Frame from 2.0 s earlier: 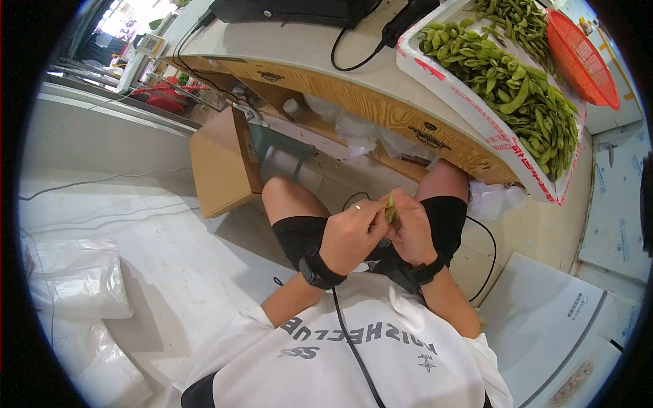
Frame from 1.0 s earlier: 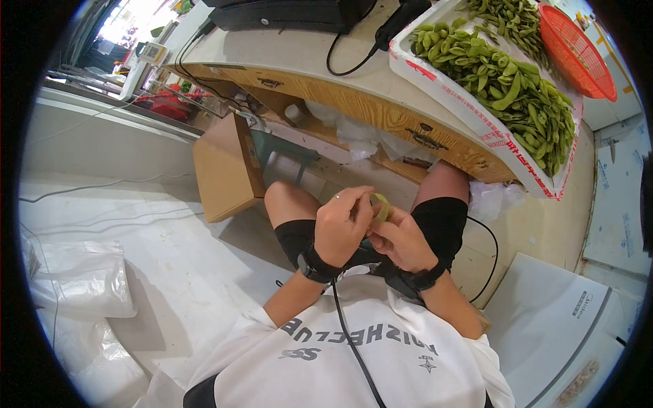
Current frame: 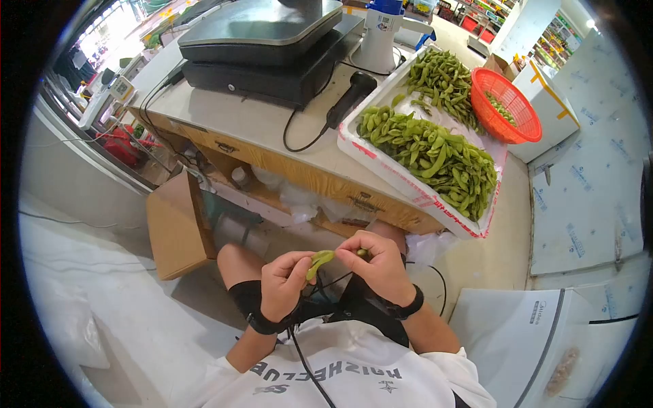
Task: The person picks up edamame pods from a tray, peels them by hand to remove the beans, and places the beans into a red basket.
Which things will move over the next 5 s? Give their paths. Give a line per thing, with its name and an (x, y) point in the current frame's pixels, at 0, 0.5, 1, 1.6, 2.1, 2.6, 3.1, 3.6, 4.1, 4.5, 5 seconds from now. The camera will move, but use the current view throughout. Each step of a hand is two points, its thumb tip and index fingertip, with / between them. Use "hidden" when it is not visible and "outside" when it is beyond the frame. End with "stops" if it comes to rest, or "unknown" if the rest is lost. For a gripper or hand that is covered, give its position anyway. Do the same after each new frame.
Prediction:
green edamame pod: (319, 261) (435, 119) hidden hidden hidden hidden hidden hidden hidden hidden hidden
green edamame pod: hidden hidden hidden (325, 260) (323, 258) (290, 242) (256, 225) (285, 256) (247, 256) (276, 254) (358, 230)
handful of shelled beans: (362, 252) (343, 267) (324, 282) (350, 265) hidden hidden hidden hidden hidden hidden (369, 234)
left hand: (306, 261)/(314, 256) (298, 265)/(309, 255) (299, 259)/(317, 247) (314, 266)/(320, 260) (311, 261)/(316, 257) (222, 230)/(226, 218) (249, 243)/(253, 238) (281, 268)/(281, 256) (243, 264)/(249, 263) (259, 261)/(266, 261) (346, 239)/(353, 240)
right hand: (342, 254)/(343, 252) (454, 118)/(461, 127) (302, 284)/(302, 276) (334, 263)/(330, 261) (326, 264)/(323, 262) (240, 233)/(242, 224) (257, 238)/(270, 232) (287, 261)/(289, 262) (248, 261)/(250, 263) (265, 257)/(270, 261) (354, 233)/(355, 237)

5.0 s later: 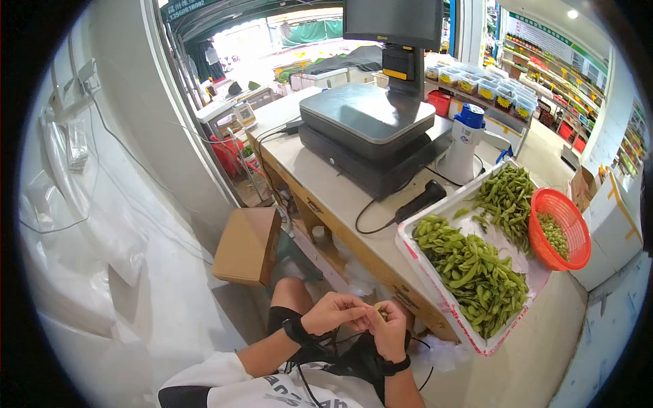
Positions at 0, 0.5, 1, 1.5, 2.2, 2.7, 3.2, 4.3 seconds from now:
green edamame pod: (377, 307) (388, 313) hidden hidden (457, 216) hidden hidden hidden
left hand: (363, 309)/(369, 313) (377, 308)/(379, 314) (384, 315)/(387, 310) (395, 331)/(396, 320) (455, 212)/(451, 208) (450, 226)/(448, 224) (366, 317)/(370, 318) (328, 320)/(334, 321)
right hand: (372, 308)/(373, 312) (380, 312)/(382, 314) (394, 314)/(391, 311) (372, 336)/(379, 316) (398, 332)/(388, 329) (459, 344)/(447, 343) (582, 217)/(577, 215) (471, 214)/(464, 204)

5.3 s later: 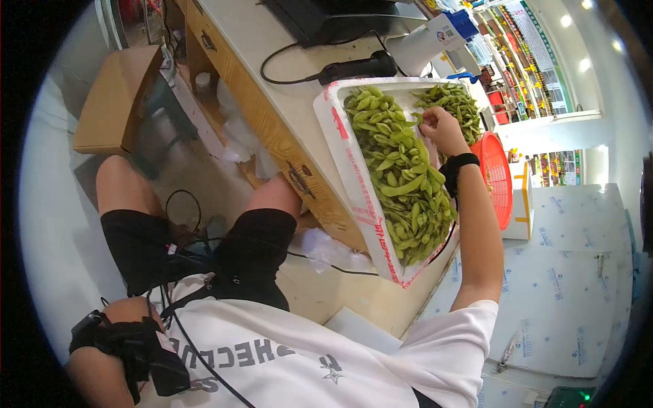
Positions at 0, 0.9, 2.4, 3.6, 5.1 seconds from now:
handful of edamame pods: hidden hidden (471, 104) (309, 287) (183, 214)
right hand: (424, 126)/(427, 118) (442, 128)/(438, 116) (472, 107)/(475, 103) (318, 279)/(313, 263) (190, 204)/(181, 194)

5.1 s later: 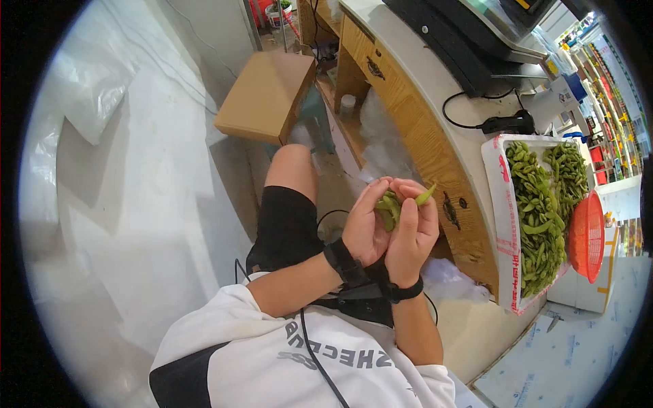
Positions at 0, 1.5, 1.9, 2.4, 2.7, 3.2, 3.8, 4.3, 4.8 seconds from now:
handful of edamame pods: (389, 209) (352, 195) (356, 196) (348, 198) (346, 200) (357, 211) (346, 201) (358, 217) (347, 201)
green edamame pod: (425, 195) (395, 195) (396, 196) (387, 193) (385, 197) (385, 197) (385, 203) (383, 205) (380, 206)
left hand: (381, 182)/(391, 182) (358, 167)/(362, 170) (381, 202)/(380, 199) (370, 205)/(372, 201) (368, 209)/(369, 206) (374, 212)/(374, 200) (367, 204)/(370, 206) (370, 211)/(372, 204) (363, 207)/(364, 205)
right hand: (411, 201)/(403, 191) (377, 199)/(383, 189) (394, 206)/(396, 202) (389, 207)/(384, 201) (387, 209)/(383, 207) (384, 207)/(383, 209) (375, 206)/(374, 206) stops

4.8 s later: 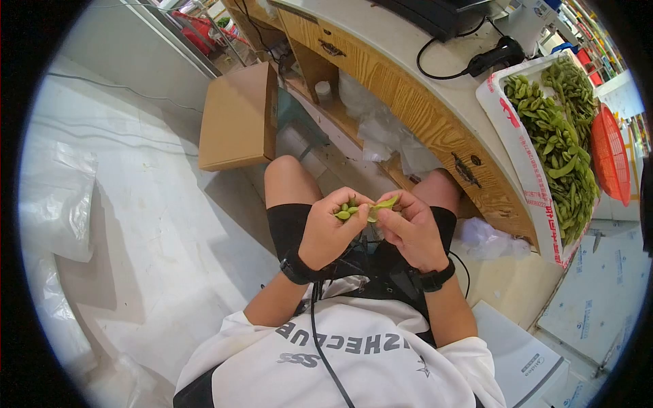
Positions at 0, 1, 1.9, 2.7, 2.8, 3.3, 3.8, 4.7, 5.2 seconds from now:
handful of edamame pods: (347, 211) (355, 235) (358, 241) (359, 238) (355, 235) (350, 228) (347, 246) (393, 288) (396, 277)
green edamame pod: (385, 204) (393, 239) (590, 125) hidden hidden hidden hidden hidden hidden
green edamame pod: hidden hidden hidden (398, 235) (405, 235) (393, 225) (392, 245) (430, 285) (433, 272)
handful of shelled beans: hidden (434, 233) hidden hidden (441, 236) (419, 239) (417, 250) (443, 296) hidden
left hand: (367, 211)/(367, 208) (382, 234)/(384, 231) (389, 243)/(390, 237) (387, 243)/(400, 240) (383, 237)/(394, 238) (380, 234)/(381, 225) (378, 254)/(380, 247) (424, 285)/(422, 277) (425, 277)/(422, 270)
right hand: (384, 210)/(380, 205) (409, 237)/(404, 230) (588, 131)/(583, 134) (411, 234)/(408, 231) (419, 230)/(415, 227) (396, 234)/(394, 227) (395, 249)/(397, 249) (426, 292)/(429, 293) (427, 275)/(421, 280)

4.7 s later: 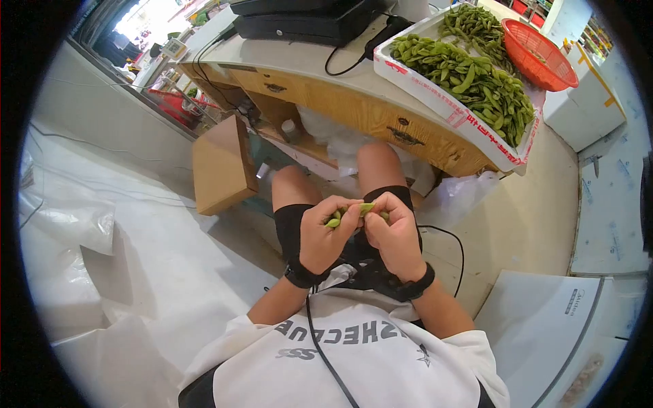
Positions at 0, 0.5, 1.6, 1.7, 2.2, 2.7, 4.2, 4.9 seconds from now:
handful of edamame pods: (335, 219) (332, 208) (406, 20) (391, 18) (362, 143) (344, 139) (355, 155) (352, 158)
green edamame pod: (366, 208) (364, 197) (419, 17) hidden hidden hidden hidden hidden
handful of shelled beans: (384, 215) hidden hidden hidden (400, 153) (408, 140) (400, 151) hidden
left hand: (358, 208)/(359, 206) (354, 200)/(355, 199) (418, 15)/(414, 12) (415, 14)/(416, 20) (387, 138)/(396, 138) (368, 140)/(373, 145) (376, 151)/(374, 139) (367, 148)/(368, 143)
right hand: (364, 215)/(368, 216) (359, 201)/(359, 209) (427, 154)/(414, 154) (433, 146)/(419, 145) (376, 151)/(378, 148) (392, 135)/(391, 133) (383, 148)/(386, 151) (376, 147)/(377, 151)

